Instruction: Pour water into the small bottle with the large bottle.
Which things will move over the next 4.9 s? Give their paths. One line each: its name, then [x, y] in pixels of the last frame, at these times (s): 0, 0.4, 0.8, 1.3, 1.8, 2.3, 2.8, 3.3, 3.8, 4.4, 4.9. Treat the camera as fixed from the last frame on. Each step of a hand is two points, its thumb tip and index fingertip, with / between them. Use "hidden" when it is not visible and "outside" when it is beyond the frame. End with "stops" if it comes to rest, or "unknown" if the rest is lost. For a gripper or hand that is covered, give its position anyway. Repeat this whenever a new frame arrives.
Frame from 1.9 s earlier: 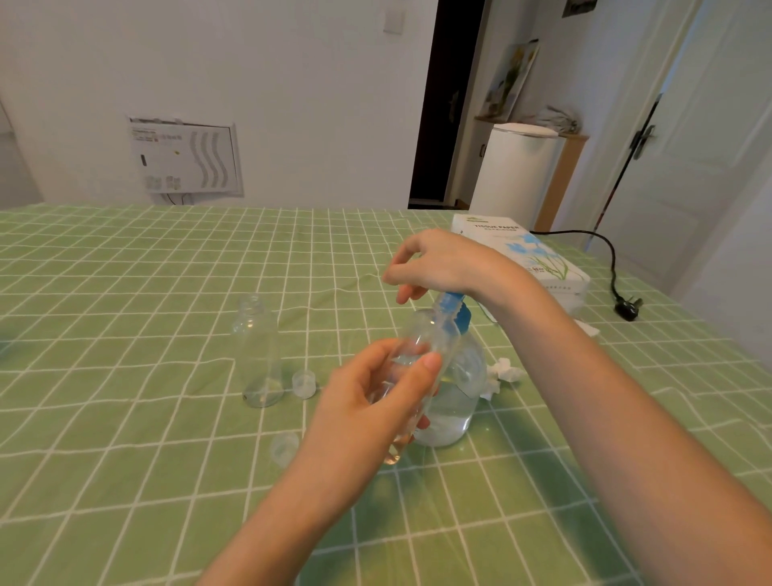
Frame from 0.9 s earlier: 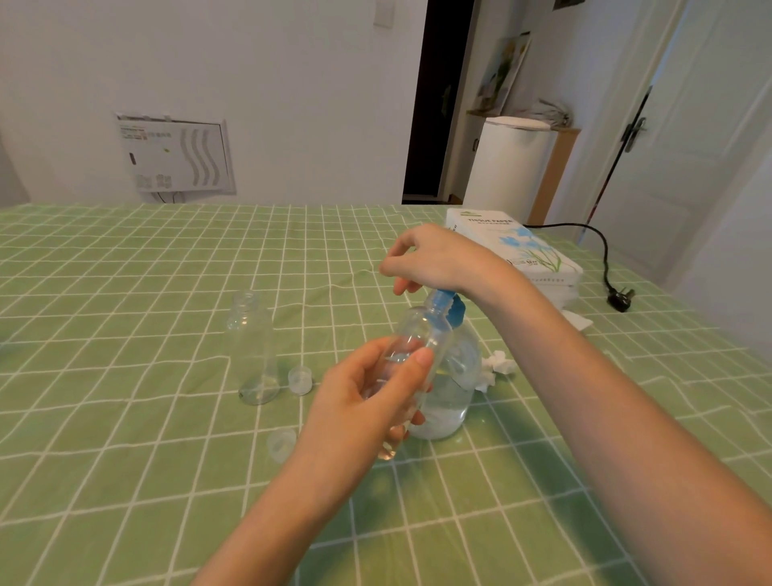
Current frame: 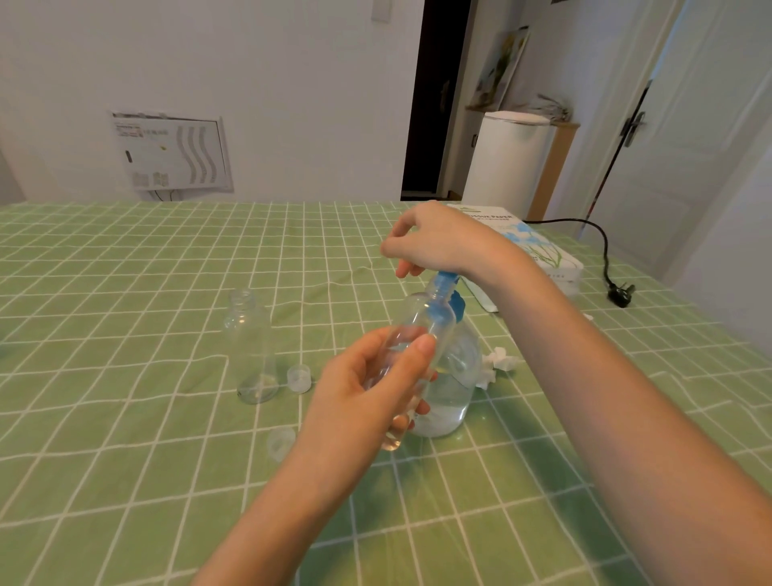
right hand: [381, 243]/[390, 248] [379, 265]/[386, 270] [379, 253]/[377, 255] [380, 251]/[380, 256] [376, 268]/[379, 270] [386, 255]/[391, 259] [382, 266]/[388, 271] [383, 255]/[387, 263] [384, 253]/[385, 257] [382, 262]/[384, 263] [380, 252]/[381, 253]

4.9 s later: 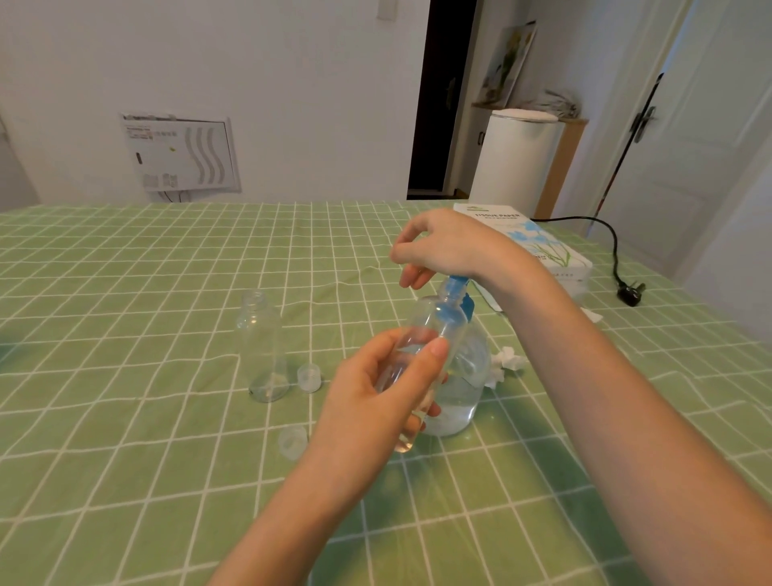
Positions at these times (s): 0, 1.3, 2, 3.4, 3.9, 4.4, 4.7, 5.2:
left hand: [456, 339]/[457, 336] [446, 355]/[451, 344] [446, 356]/[451, 345] [452, 348]/[454, 332] [447, 355]/[453, 346] [448, 347]/[451, 333] stops
right hand: [389, 253]/[389, 253] [386, 255]/[389, 261] [384, 253]/[386, 258] [390, 254]/[389, 267] [395, 275]/[388, 293] [392, 260]/[388, 278] [396, 275]/[387, 291] [391, 270]/[392, 276]

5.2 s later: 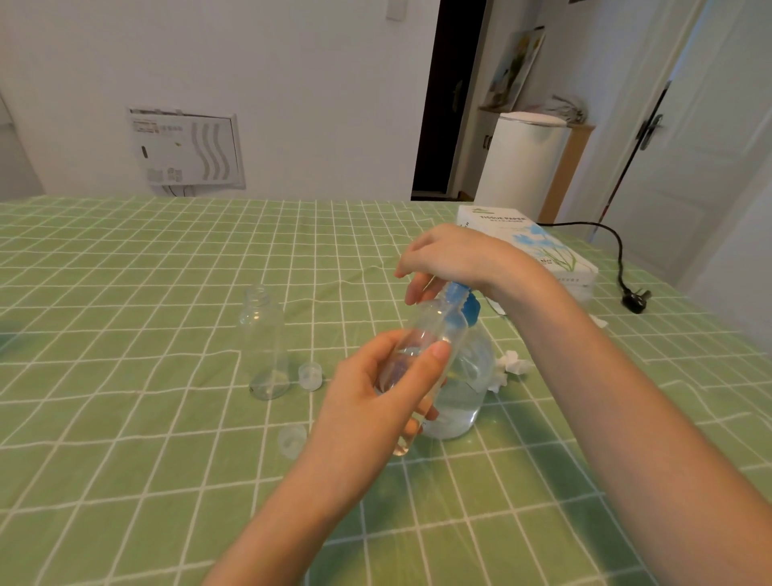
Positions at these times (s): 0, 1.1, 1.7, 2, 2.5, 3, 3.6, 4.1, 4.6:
right hand: [396, 269]/[396, 276] [398, 255]/[405, 260] [396, 265]/[394, 275] [395, 260]/[397, 269] [399, 251]/[406, 255] [398, 273]/[401, 279] [398, 269]/[396, 280] [396, 259]/[392, 272] [399, 255]/[404, 262]

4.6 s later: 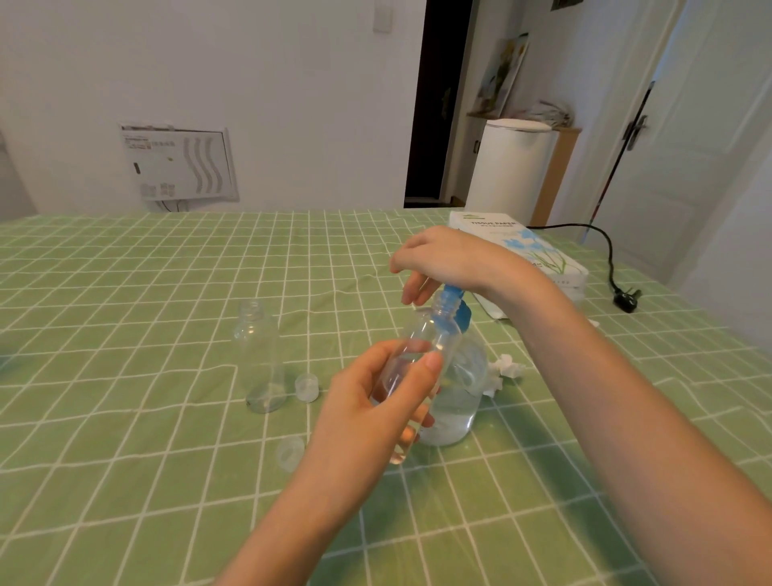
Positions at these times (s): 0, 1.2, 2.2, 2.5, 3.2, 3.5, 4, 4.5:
right hand: [390, 264]/[396, 271] [392, 271]/[389, 280] [386, 276]/[384, 284] [386, 266]/[386, 271] [389, 256]/[388, 265] [394, 268]/[381, 277] [388, 260]/[392, 268] [367, 228]/[384, 265]

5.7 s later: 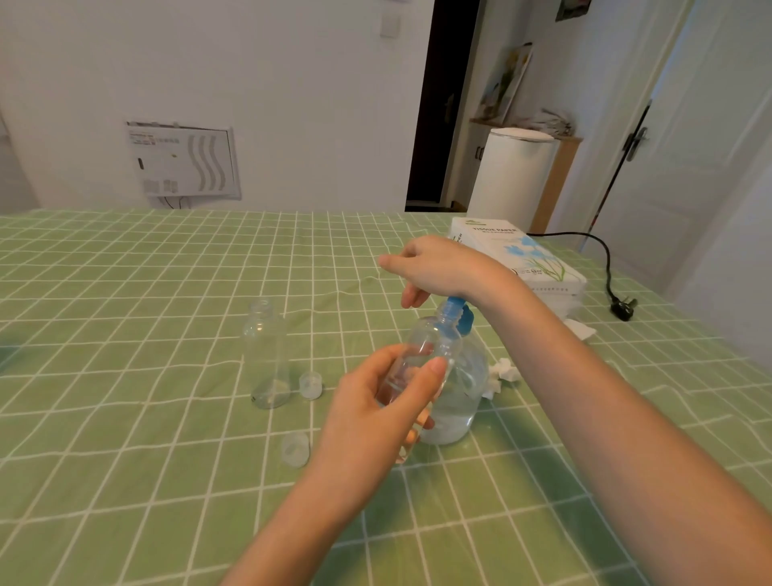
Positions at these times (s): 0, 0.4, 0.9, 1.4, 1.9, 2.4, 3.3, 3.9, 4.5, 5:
left hand: [449, 368]/[456, 350] [450, 362]/[455, 338] [448, 368]/[453, 348] [460, 356]/[457, 343] [451, 365]/[457, 345] [461, 354]/[458, 346] [448, 365]/[458, 349] stops
right hand: [376, 256]/[394, 267] [379, 237]/[396, 255] [377, 254]/[395, 272] [384, 254]/[395, 265] [387, 250]/[395, 261] [384, 264]/[390, 273] [381, 264]/[390, 272] [384, 247]/[386, 260] [386, 244]/[384, 252] [383, 267]/[382, 274]

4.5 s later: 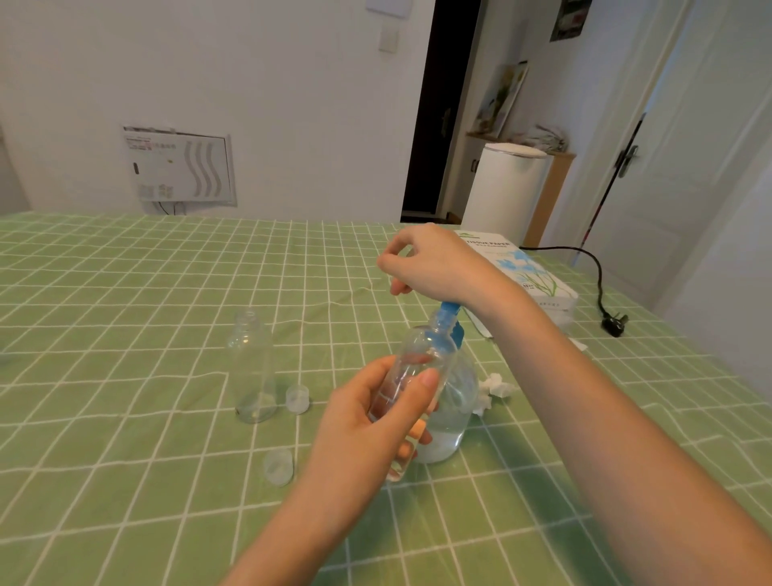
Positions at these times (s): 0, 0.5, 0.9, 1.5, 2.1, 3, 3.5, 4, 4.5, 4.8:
left hand: [438, 383]/[450, 361] [436, 382]/[442, 372] [433, 382]/[445, 360] [435, 383]/[443, 368] [434, 385]/[442, 374] [436, 387]/[446, 369] [442, 376]/[446, 365] [435, 383]/[446, 361] [435, 375]/[440, 370] [436, 382]/[448, 358]
right hand: [377, 257]/[376, 264] [373, 279]/[373, 286] [376, 259]/[372, 266] [377, 271]/[377, 282] [375, 283]/[380, 291] [376, 271]/[374, 279] [373, 271]/[373, 276] [378, 248]/[377, 246] [374, 274]/[377, 280] [378, 260]/[382, 267]

